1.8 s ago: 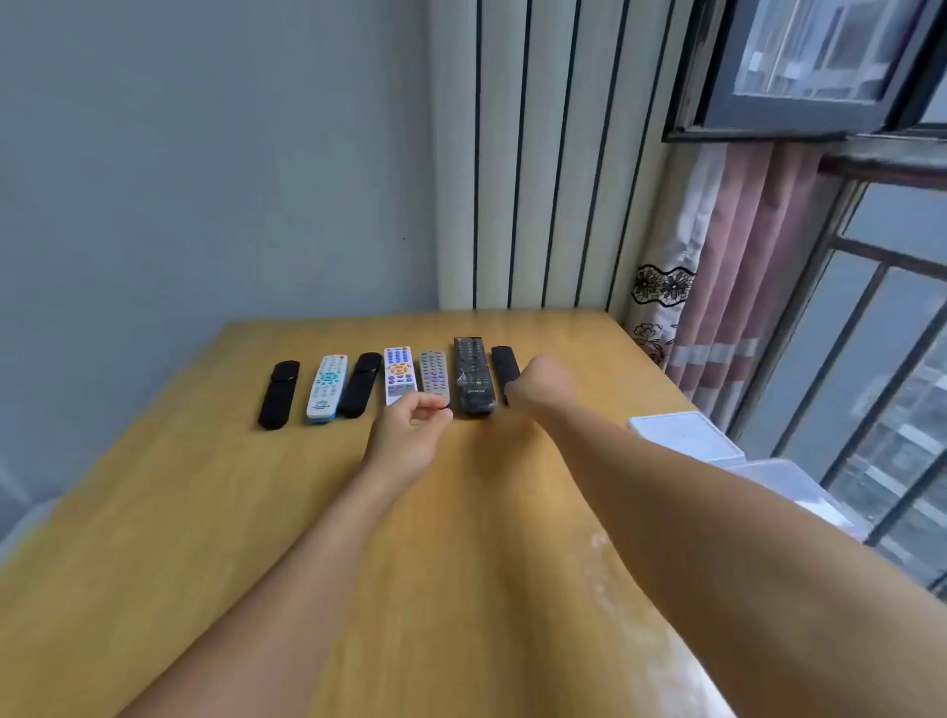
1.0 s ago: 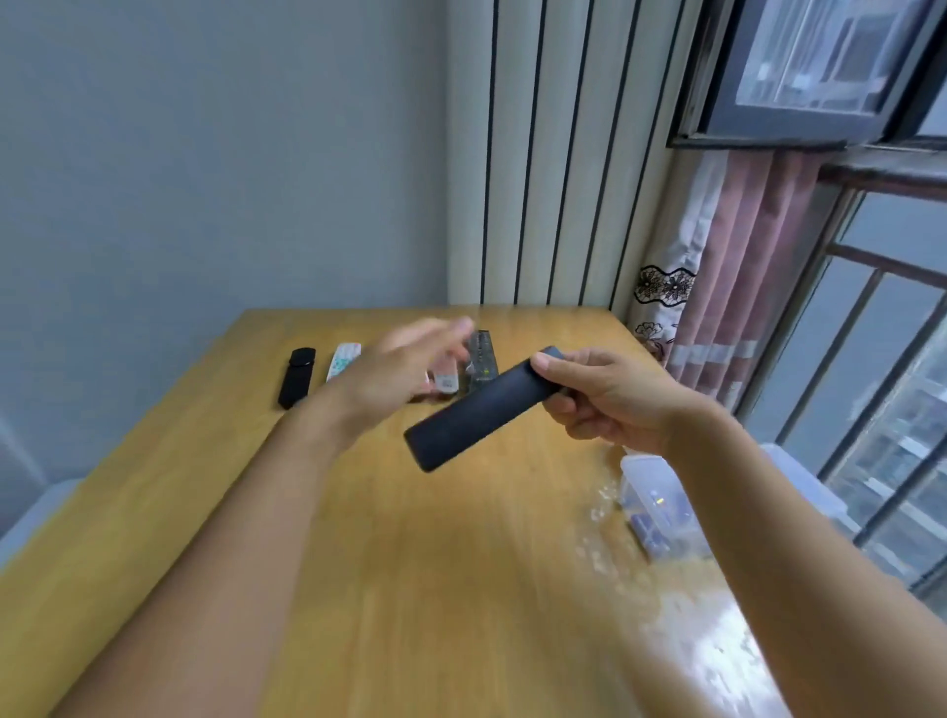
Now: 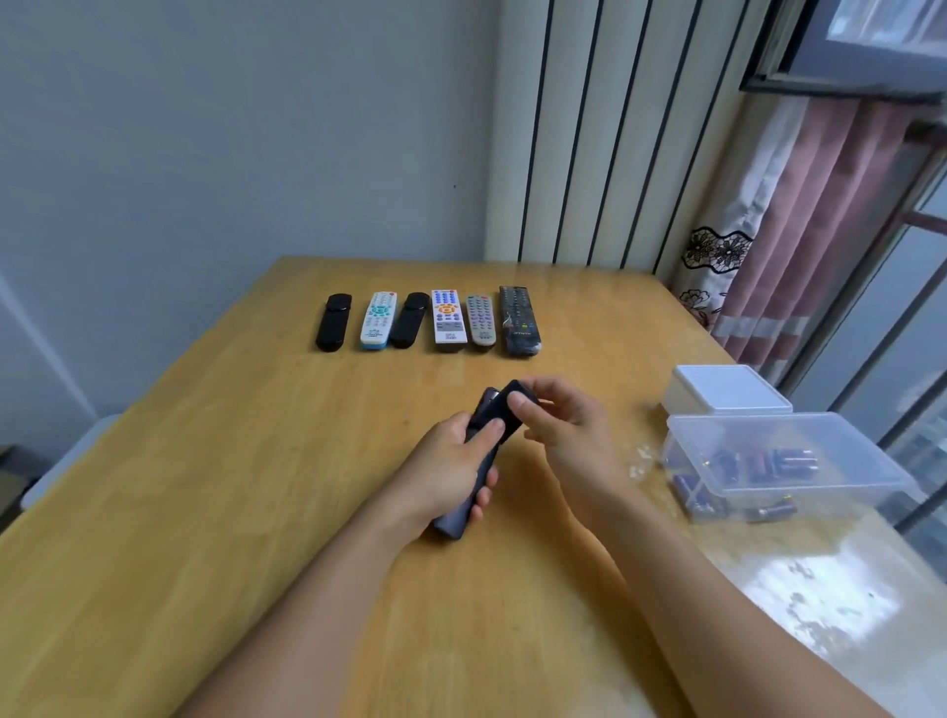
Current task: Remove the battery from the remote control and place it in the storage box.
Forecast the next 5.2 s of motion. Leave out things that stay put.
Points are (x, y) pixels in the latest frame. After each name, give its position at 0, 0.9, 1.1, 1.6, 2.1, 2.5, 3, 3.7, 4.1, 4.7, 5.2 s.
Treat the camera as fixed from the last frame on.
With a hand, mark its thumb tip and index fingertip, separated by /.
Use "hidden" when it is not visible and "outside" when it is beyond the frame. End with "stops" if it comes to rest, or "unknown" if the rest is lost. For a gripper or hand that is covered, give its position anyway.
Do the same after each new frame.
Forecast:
slim black remote control: (473, 466) (482, 473) (481, 480) (476, 479) (420, 436) (425, 451) (468, 467) (466, 467) (459, 469) (457, 475) (450, 473)
black battery cover: (507, 406) (515, 477) stops
dark blue battery: hidden (490, 407) (486, 412) (483, 409) (479, 389) (501, 397) (539, 411) (537, 401) (534, 404) hidden hidden
dark blue battery: hidden (500, 411) (497, 415) (463, 399) (435, 386) (451, 390) (487, 404) (487, 405) (490, 410) (488, 420) (483, 423)
left hand: (504, 419)/(504, 440) (492, 424)/(507, 442) (490, 426)/(499, 447) (485, 422)/(497, 442) (429, 397)/(443, 405) (442, 402)/(455, 413) (481, 425)/(495, 424) (486, 423)/(489, 430) (472, 425)/(485, 438) stops
right hand: (515, 396)/(515, 390) (517, 401)/(503, 391) (516, 397)/(502, 397) (496, 410)/(492, 423) (467, 382)/(488, 365) (494, 393)/(485, 394) (484, 414)/(497, 396) (494, 388)/(494, 395) (481, 420)/(494, 395) (472, 436)/(482, 406) (476, 438)/(468, 411)

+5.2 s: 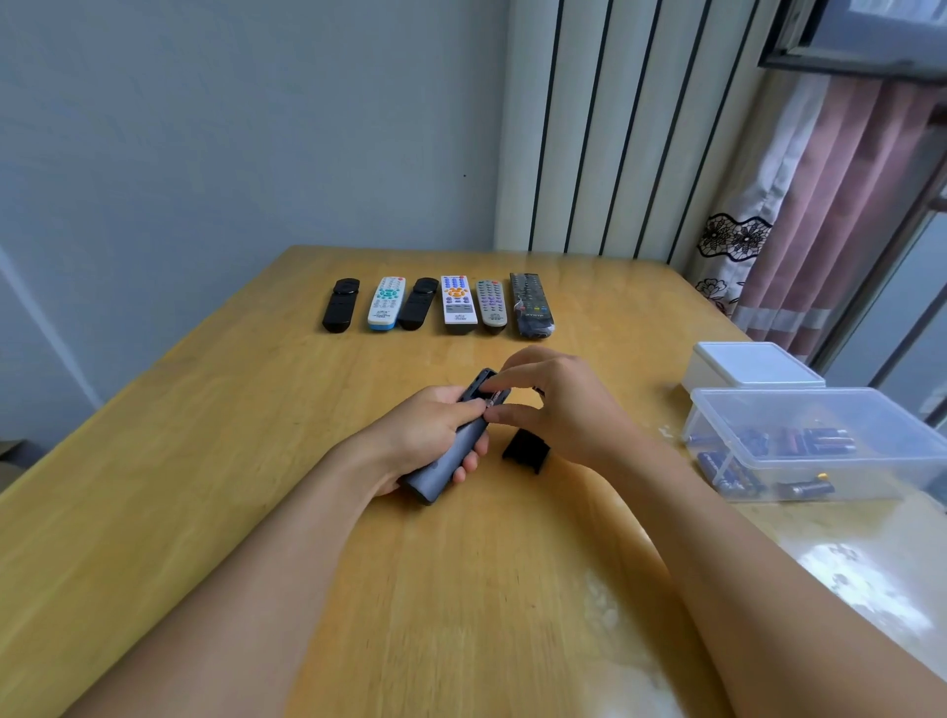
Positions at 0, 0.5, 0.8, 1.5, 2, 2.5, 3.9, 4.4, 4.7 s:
slim black remote control: (460, 438) (473, 438) (483, 445) (481, 466) stops
dark blue battery: hidden hidden hidden hidden hidden hidden hidden (525, 380) (511, 408)
dark blue battery: (494, 397) (541, 368) hidden hidden hidden hidden hidden (540, 379) (527, 389)
white lidded storage box: (750, 373) (750, 373) (750, 373) (694, 320) (439, 362) (452, 368) (513, 402) (499, 373) (492, 369)
left hand: (484, 399)/(497, 415) (488, 393)/(498, 407) (495, 395)/(485, 377) (524, 377)/(485, 325) (437, 319)/(439, 325) (479, 372)/(431, 291) (505, 434)/(502, 295) (536, 436)/(504, 319) (543, 431)/(493, 313)
right hand: (487, 412)/(479, 384) (540, 329)/(520, 346) (623, 292)/(641, 344) (658, 328)/(720, 333) (438, 340)/(470, 363) (485, 372)/(494, 317) (563, 316)/(585, 325) (506, 359)/(499, 362) (520, 351)/(493, 368)

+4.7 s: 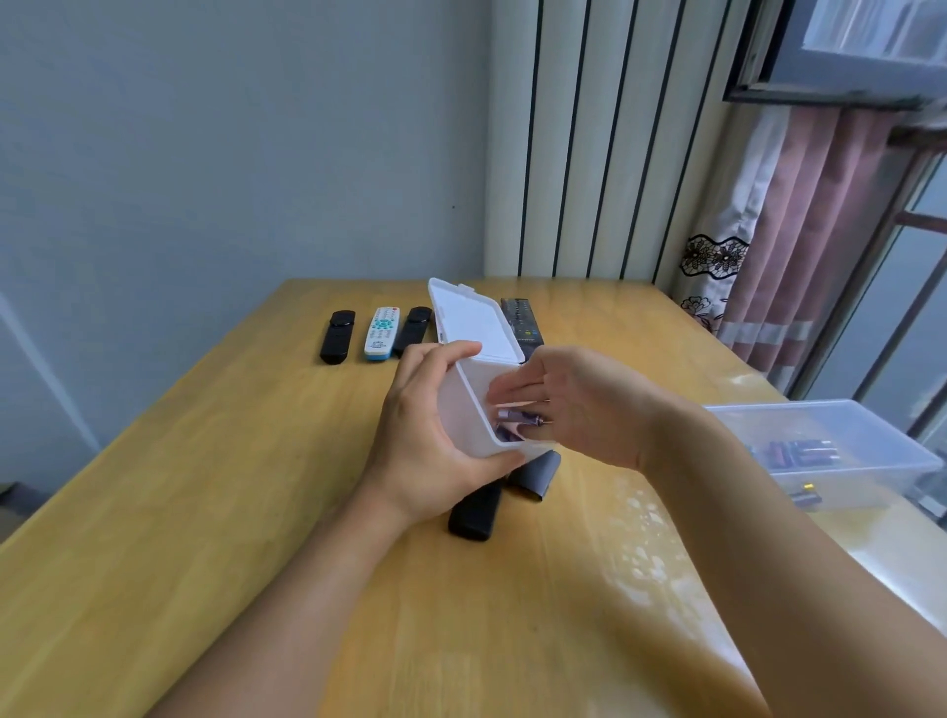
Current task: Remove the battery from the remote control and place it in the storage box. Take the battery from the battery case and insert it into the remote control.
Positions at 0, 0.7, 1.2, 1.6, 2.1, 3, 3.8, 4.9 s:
black battery cover: (536, 474) (530, 465) (535, 448) (527, 439) (546, 449) stops
dark blue battery: (519, 417) (448, 423) hidden hidden hidden hidden (310, 455) (310, 455)
white lidded storage box: (485, 400) (408, 414) (382, 427) (284, 432) (294, 423) (225, 455) (285, 462) (285, 462)
clear plastic battery case: (818, 454) (818, 454) (818, 454) (818, 454) (818, 454) (818, 454) (818, 454) (756, 477)
left hand: (537, 456)/(485, 344) (407, 458)/(328, 347) (390, 461)/(338, 357) (304, 471)/(258, 397) (217, 370)/(251, 376) (44, 343)/(151, 368) (541, 375)/(501, 327) (678, 513)/(607, 384)
right hand: (512, 379)/(488, 395) (517, 495)/(530, 419) (527, 469)/(525, 411) (525, 457)/(515, 403) (397, 378)/(397, 357) (267, 457)/(270, 384) (583, 389)/(597, 356) (691, 467)/(703, 444)

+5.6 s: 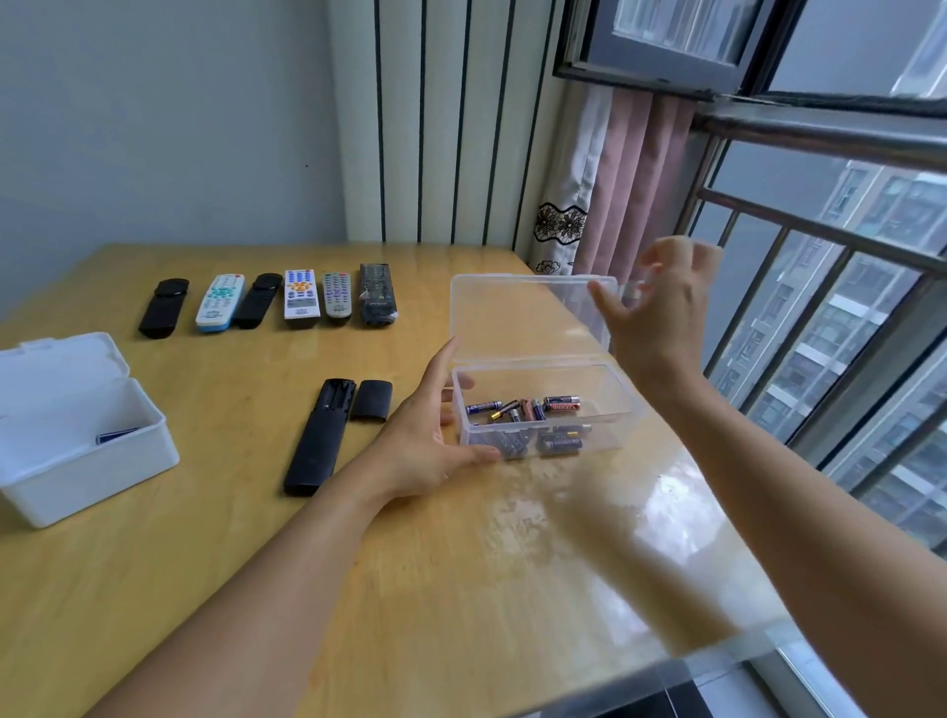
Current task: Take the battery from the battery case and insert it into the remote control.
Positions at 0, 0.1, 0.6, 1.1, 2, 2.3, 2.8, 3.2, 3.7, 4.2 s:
slim black remote control: (321, 435) (321, 435) (321, 435) (321, 435) (327, 444) (322, 410) (305, 435) (302, 429) (313, 423) (324, 432)
red battery: hidden hidden hidden (553, 376) (544, 391) (541, 395) (363, 387) (356, 390) (355, 373) (361, 383)
red battery: hidden hidden hidden hidden hidden (546, 385) (371, 379) (363, 366) (379, 348) (377, 359)
left hand: (500, 455)/(463, 338) (507, 460)/(462, 341) (520, 461)/(471, 348) (531, 456)/(474, 346) (371, 424)/(336, 381) (369, 382)/(366, 384) (331, 367)/(355, 392) (346, 383)/(355, 379) (355, 382)/(364, 373) (371, 393)/(370, 389)
right hand: (594, 281)/(632, 269) (557, 323)/(570, 319) (594, 412)/(579, 421) (561, 390)/(558, 388) (563, 412)/(556, 403) (550, 399)/(547, 390) (359, 391)/(372, 399) (370, 375)/(364, 383) (368, 361)/(362, 362) (370, 374)/(356, 375)

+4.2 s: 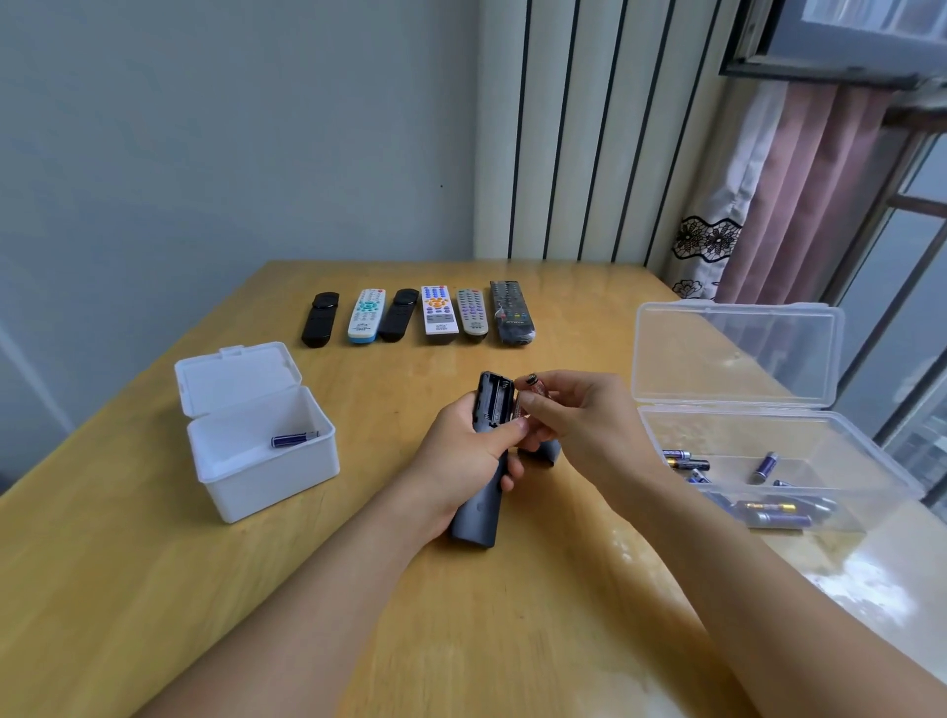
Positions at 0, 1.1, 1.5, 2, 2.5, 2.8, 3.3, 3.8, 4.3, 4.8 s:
slim black remote control: (485, 460) (501, 463) (496, 472) (487, 452) (482, 439) (475, 438) (471, 435) (485, 441) (487, 448) (492, 450)
red battery: (518, 409) (522, 387) (514, 397) (488, 378) (471, 367) (470, 368) (475, 366) (477, 370) (488, 376) (500, 381)
red battery: (536, 383) (552, 381) (558, 379) (547, 364) (504, 373) (490, 400) (498, 380) (491, 385) (501, 379) (515, 384)
left hand: (527, 420)/(524, 415) (522, 393)/(540, 394) (518, 404)/(544, 399) (491, 381)/(511, 383) (472, 375)/(500, 383) (484, 381)/(496, 392) (513, 381)/(510, 374) (492, 375)/(516, 389) (493, 386)/(517, 405) (516, 395)/(526, 401)
right hand: (526, 399)/(514, 399) (529, 371)/(514, 393) (515, 377)/(510, 392) (550, 335)/(532, 381) (519, 374)/(515, 380) (499, 415)/(488, 407) (497, 417)/(496, 372) (499, 408)/(495, 402) (502, 404)/(494, 399) (536, 371)/(524, 359)

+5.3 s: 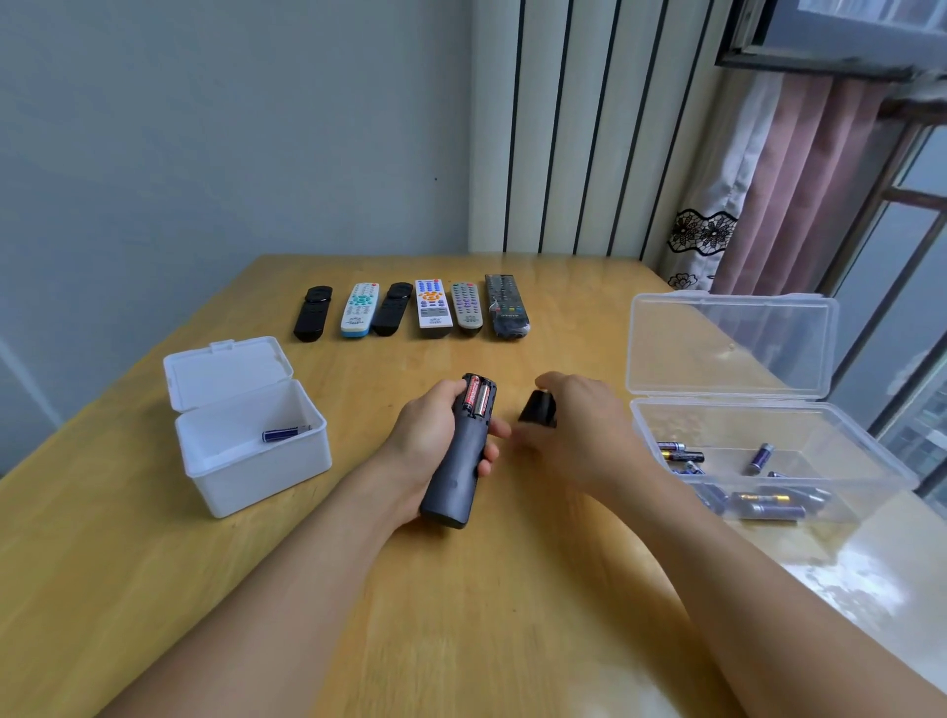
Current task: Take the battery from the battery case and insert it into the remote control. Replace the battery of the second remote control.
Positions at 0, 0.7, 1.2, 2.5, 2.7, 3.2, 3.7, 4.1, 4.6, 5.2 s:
slim black remote control: (462, 450) (476, 443) (478, 440) (500, 403) (465, 388) (555, 298) (537, 303) stops
black battery cover: (537, 412) (512, 372) (507, 375) hidden hidden hidden hidden hidden hidden hidden
plastic-wrapped black remote control: (506, 305) (506, 305) (506, 305) (506, 305) (506, 305) (506, 305) (506, 305) (501, 278) (427, 359) (464, 469)
left hand: (472, 389)/(503, 419) (492, 376)/(527, 398) (484, 364)/(535, 388) (502, 420)/(493, 398) (447, 360)/(428, 353) (434, 385)/(426, 354) (426, 374)/(427, 361) (425, 371)/(426, 364) (375, 296)/(460, 311) (487, 434)/(508, 410)
right hand: (516, 423)/(540, 401) (499, 378)/(510, 334) (492, 388)/(505, 347) (553, 349)/(545, 339) (516, 427)/(509, 386) (555, 306)/(566, 311) (540, 295)/(545, 304) (517, 278)/(517, 303) (547, 331)/(528, 359) (508, 416)/(498, 383)

